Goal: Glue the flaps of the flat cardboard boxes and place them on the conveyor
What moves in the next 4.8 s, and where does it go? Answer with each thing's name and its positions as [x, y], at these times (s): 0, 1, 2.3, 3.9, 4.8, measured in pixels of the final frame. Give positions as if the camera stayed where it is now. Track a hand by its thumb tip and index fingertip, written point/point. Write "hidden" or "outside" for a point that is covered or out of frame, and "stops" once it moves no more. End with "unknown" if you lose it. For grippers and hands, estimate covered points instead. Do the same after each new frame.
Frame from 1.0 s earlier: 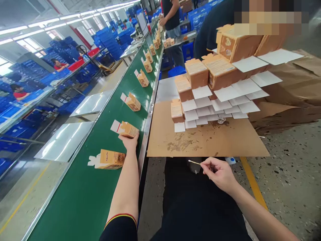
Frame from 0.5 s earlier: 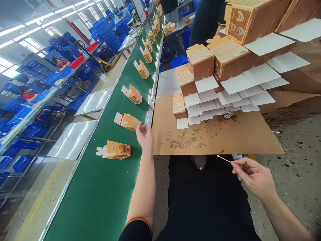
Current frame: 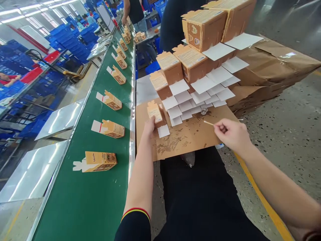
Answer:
glue swab: [210, 123] [178, 142] [190, 152] [217, 123] [183, 142]
small tan printed carton: [159, 117] [159, 132] [101, 164] [107, 108] [107, 108]
small tan printed carton: [170, 67] [170, 67] [170, 67] [139, 72] [157, 134]
right hand: [214, 128]/[214, 131] [180, 145]/[182, 150] [193, 154]/[198, 157] [224, 127]/[223, 131] [189, 144]/[191, 148]

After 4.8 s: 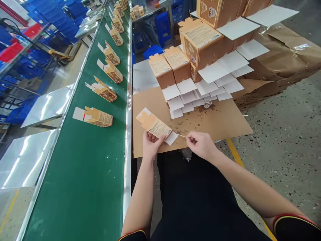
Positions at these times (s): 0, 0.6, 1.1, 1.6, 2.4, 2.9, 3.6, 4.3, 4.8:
glue swab: [183, 136] [182, 147] [187, 154] [196, 156] [218, 128] [214, 112] [192, 130] [193, 151] [201, 146]
small tan printed carton: [155, 127] [162, 133] [164, 132] [146, 121] [103, 96] stops
small tan printed carton: [161, 69] [161, 69] [161, 69] [161, 69] [161, 69] [139, 80] [162, 122] [172, 129] [148, 127]
left hand: [165, 135]/[154, 129] [172, 141]/[156, 133] [171, 142]/[157, 133] unknown
right hand: [189, 138]/[190, 142] [187, 151]/[190, 157] [192, 155]/[195, 159] [200, 155]/[199, 160] [225, 130]/[222, 136] [219, 114]/[217, 119] [200, 129]/[198, 135] [198, 154]/[195, 159] [206, 147]/[204, 153]

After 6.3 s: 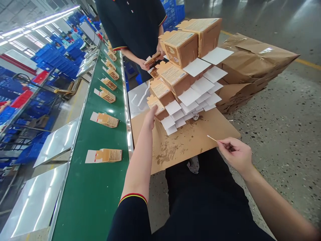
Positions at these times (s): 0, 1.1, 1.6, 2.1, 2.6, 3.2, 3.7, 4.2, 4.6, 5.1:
glue swab: [213, 139] [184, 152] [187, 162] [193, 167] [191, 158] [210, 150] [215, 141] [198, 117] [186, 147] [187, 158]
small tan printed carton: hidden [160, 141] [168, 146] [167, 148] [102, 173] [115, 137] stops
small tan printed carton: hidden [162, 114] [162, 114] [162, 114] [162, 114] [162, 114] [155, 125] [165, 140] [165, 138] [172, 142]
right hand: [217, 141]/[217, 145] [188, 154]/[189, 161] [192, 164]/[195, 171] [199, 168]/[202, 176] [195, 159]/[196, 165] [216, 152]/[216, 155] [219, 142]/[218, 146] [201, 117]/[200, 120] [189, 147]/[191, 153] [193, 160]/[195, 167]

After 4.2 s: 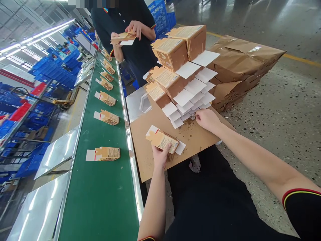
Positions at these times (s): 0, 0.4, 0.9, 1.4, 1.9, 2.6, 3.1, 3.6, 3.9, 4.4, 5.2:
glue swab: [195, 116] [185, 147] [188, 158] [195, 165] [195, 160] [207, 154] [209, 152] [210, 153] [202, 155] [189, 143] [198, 114]
small tan printed carton: [164, 141] [164, 139] [170, 143] [173, 143] [105, 186] [107, 149] stops
flattened tan printed carton: [124, 37] [124, 37] [124, 37] [124, 37] [124, 37] [124, 37] [124, 37] [150, 135] [150, 134] [149, 132] [150, 139]
left hand: [169, 143]/[159, 138] [171, 141]/[161, 137] [178, 147]/[163, 141] [180, 147]/[164, 142] [118, 174]/[98, 189] [118, 184]/[96, 201] [155, 151]/[148, 152] [155, 138]/[151, 143] [151, 139]/[151, 143] [150, 139]/[153, 137] [151, 147]/[155, 144]
right hand: [198, 116]/[197, 120] [189, 147]/[190, 152] [193, 159]/[196, 167] [199, 166]/[202, 173] [200, 161]/[203, 167] [211, 156]/[214, 159] [213, 155]/[214, 156] [214, 156]/[215, 158] [206, 156]/[208, 160] [195, 143]/[195, 147] [201, 115]/[202, 118]

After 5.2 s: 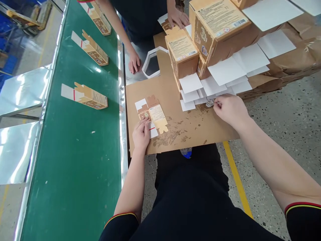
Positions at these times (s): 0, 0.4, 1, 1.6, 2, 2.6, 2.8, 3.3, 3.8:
glue swab: [213, 102] [195, 114] [157, 119] [158, 122] [169, 120] [180, 122] [181, 123] [188, 122] [191, 124]
left hand: [147, 123]/[151, 120] [148, 122]/[152, 120] [149, 121]/[154, 119] [149, 122]/[154, 119] [152, 126]/[153, 119] [155, 130]/[154, 119] [153, 129]/[154, 119] [149, 129]/[151, 117] [148, 128]/[151, 117]
right hand: [216, 105]/[216, 108] [200, 117]/[197, 120] [161, 119]/[163, 124] [162, 123]/[166, 126] [171, 121]/[172, 126] [184, 125]/[185, 130] [186, 126]/[186, 131] [193, 125]/[192, 130] [195, 127]/[195, 131]

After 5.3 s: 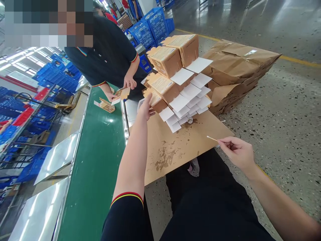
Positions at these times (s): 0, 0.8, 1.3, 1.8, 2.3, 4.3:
glue swab: [213, 139] [210, 138] [196, 118] [194, 119] [181, 153] [201, 149]
small tan printed carton: [155, 100] [138, 148] [142, 154] [152, 150] [155, 148] [105, 211]
left hand: [150, 93]/[151, 100] [136, 150]/[137, 143] [149, 157]/[141, 148] [159, 151]/[154, 146] [162, 148]/[156, 145] [126, 190]/[110, 205]
right hand: [217, 141]/[217, 144] [215, 140]/[215, 143] [201, 121]/[202, 125] [196, 119]/[197, 122] [185, 154]/[187, 160] [204, 150]/[206, 152]

